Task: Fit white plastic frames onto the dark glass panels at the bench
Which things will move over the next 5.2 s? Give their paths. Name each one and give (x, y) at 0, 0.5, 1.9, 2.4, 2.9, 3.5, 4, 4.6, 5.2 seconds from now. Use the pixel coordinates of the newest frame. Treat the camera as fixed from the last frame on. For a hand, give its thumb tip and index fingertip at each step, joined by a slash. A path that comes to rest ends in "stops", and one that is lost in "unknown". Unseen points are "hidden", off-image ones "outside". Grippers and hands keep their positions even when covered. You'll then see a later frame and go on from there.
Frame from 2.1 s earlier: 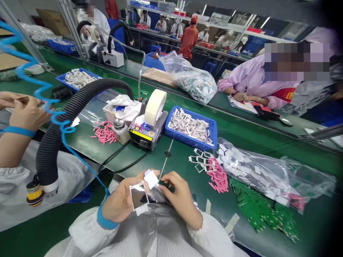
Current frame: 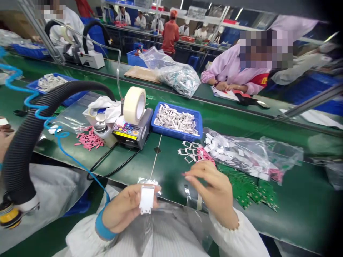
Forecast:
white plastic frame with dark glass panel: (147, 198) (137, 197) (52, 204) (56, 200) (127, 179) (127, 177) (136, 198) (154, 198) (154, 188)
white backing plate: (147, 199) (137, 199) hidden hidden hidden hidden hidden (154, 196) (154, 188)
pink rubber strip: (184, 174) (138, 188) hidden hidden hidden hidden hidden (155, 207) (157, 198)
green circuit board: hidden hidden hidden hidden hidden hidden hidden (235, 183) (223, 167)
left hand: (140, 196)/(157, 190) (135, 196)/(148, 191) (54, 206)/(55, 196) (58, 204)/(57, 192) (123, 177)/(129, 169) (124, 176)/(127, 165) (137, 193)/(141, 185) (152, 186)/(160, 177) (150, 183)/(158, 176)
right hand: (187, 174)/(185, 175) (145, 184)/(142, 189) (134, 145)/(135, 149) (128, 151)/(131, 156) (130, 187)/(130, 193) (136, 172)/(134, 176) (138, 195)/(130, 192) (223, 184)/(226, 182) (221, 170)/(218, 166)

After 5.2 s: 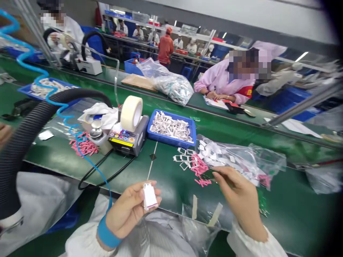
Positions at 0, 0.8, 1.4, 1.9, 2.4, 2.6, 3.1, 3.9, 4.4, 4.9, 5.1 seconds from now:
white plastic frame with dark glass panel: (150, 196) (140, 191) hidden hidden hidden hidden hidden hidden hidden hidden hidden
green circuit board: (214, 173) (123, 183) (202, 119) (209, 125) stops
white plastic frame: hidden hidden hidden hidden hidden (180, 157) (119, 194) outside (68, 240) (119, 230) (116, 237)
dark glass panel: hidden hidden hidden (197, 139) (186, 147) (181, 151) (153, 157) (14, 235) (89, 217) (131, 198) (129, 203)
left hand: (145, 191)/(153, 183) (138, 192)/(141, 174) (124, 177)/(128, 172) (125, 183)/(130, 179) (127, 185)/(132, 182) (139, 182)/(142, 175) (118, 190)/(120, 186) (5, 244)/(7, 226) (47, 241)/(79, 222) (106, 241)/(129, 218) (101, 256)/(128, 222)
right hand: (213, 176)/(210, 172) (138, 201)/(141, 193) (201, 121)/(202, 121) (192, 136)/(190, 135) unknown

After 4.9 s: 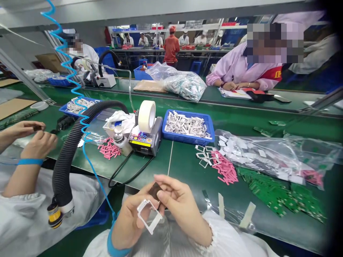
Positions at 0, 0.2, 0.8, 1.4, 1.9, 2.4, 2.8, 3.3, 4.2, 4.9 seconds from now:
white plastic frame: (150, 216) (148, 221) (156, 225) (137, 197) (140, 203) (132, 214) (143, 229) (151, 228) (151, 220) (139, 198)
dark glass panel: (156, 191) (155, 194) (161, 197) (146, 184) (149, 192) (149, 199) (150, 198) (153, 198) (152, 195) (148, 187)
left hand: (140, 223)/(156, 207) (139, 234)/(156, 210) (153, 247)/(165, 214) (129, 194)/(144, 189) (131, 197)/(149, 195) (123, 205)/(143, 209) (133, 245)/(154, 222) (146, 249)/(160, 219) (149, 238)/(160, 213) (131, 192)/(147, 193)
right hand: (156, 192)/(150, 175) (158, 194)/(157, 179) (165, 186)/(164, 191) (162, 189)/(161, 196) (149, 205)/(145, 183) (156, 215)/(151, 187) (156, 188)/(157, 193) (156, 186)/(158, 192) (158, 182)/(157, 190) (161, 191)/(160, 179)

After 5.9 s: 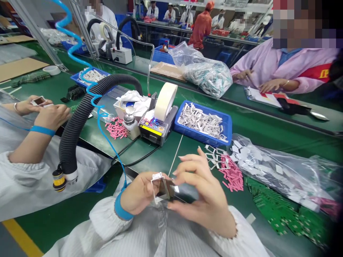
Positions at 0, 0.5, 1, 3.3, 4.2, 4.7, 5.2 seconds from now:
white plastic frame: (160, 188) (159, 195) (163, 184) (164, 185) (158, 197) (150, 193) (167, 188)
dark glass panel: (166, 188) (161, 195) (163, 184) (164, 185) (158, 197) (150, 194) (167, 188)
white backing plate: hidden hidden hidden hidden (164, 180) (163, 179) (182, 177)
left hand: (151, 185)/(171, 185) (153, 194)/(169, 193) (156, 181)/(166, 174) (157, 184)/(169, 178) (152, 195)/(164, 189) (143, 186)/(153, 181) (162, 191)/(174, 179)
right hand: (168, 200)/(175, 184) (165, 206)/(168, 189) (171, 222)/(174, 172) unknown

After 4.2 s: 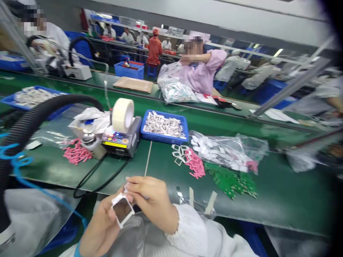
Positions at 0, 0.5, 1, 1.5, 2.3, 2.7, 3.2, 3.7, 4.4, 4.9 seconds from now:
white plastic frame: (123, 209) (115, 208) (130, 196) (133, 183) (142, 191) (138, 194) (122, 193) (117, 204) (23, 239) (110, 188)
dark glass panel: (123, 209) (115, 209) (130, 196) hidden hidden hidden hidden (118, 203) (23, 239) (110, 188)
white backing plate: (128, 189) (127, 189) (143, 181) (135, 181) (142, 190) (138, 194) (122, 192) hidden hidden hidden
pink rubber strip: hidden hidden hidden hidden (178, 176) (146, 194) (130, 196) (114, 205) hidden hidden
left hand: (114, 209)/(131, 198) (105, 203)/(119, 195) (123, 201)/(137, 185) (132, 184)/(138, 176) (135, 190)/(145, 181) (133, 196)/(141, 184) (113, 195)/(124, 181) (106, 215)/(114, 200) (14, 245)/(15, 230) (108, 186)/(111, 180)
right hand: (129, 192)/(123, 192) (147, 190)/(147, 190) (147, 184)/(143, 184) (131, 198)/(130, 188) (180, 173)/(177, 175) (155, 185)/(151, 191) (121, 205)/(126, 185) (111, 209)/(114, 201) (120, 148)/(123, 155) (108, 206)/(109, 214)

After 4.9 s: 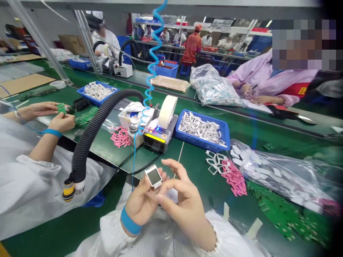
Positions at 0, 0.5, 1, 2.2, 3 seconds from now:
white plastic frame: (154, 176) (165, 179) (164, 177) (190, 200) (191, 196)
dark glass panel: (154, 176) (165, 179) (164, 177) hidden hidden
green circuit board: hidden hidden hidden (276, 214) (253, 186)
left hand: (152, 175)/(155, 169) (162, 180)/(164, 170) (161, 179)/(162, 169) (188, 190)/(191, 187) (188, 189)/(192, 183)
right hand: (158, 193)/(159, 200) (172, 174)/(171, 181) (169, 169)/(168, 167) (272, 216)/(277, 215) (260, 187)/(260, 180)

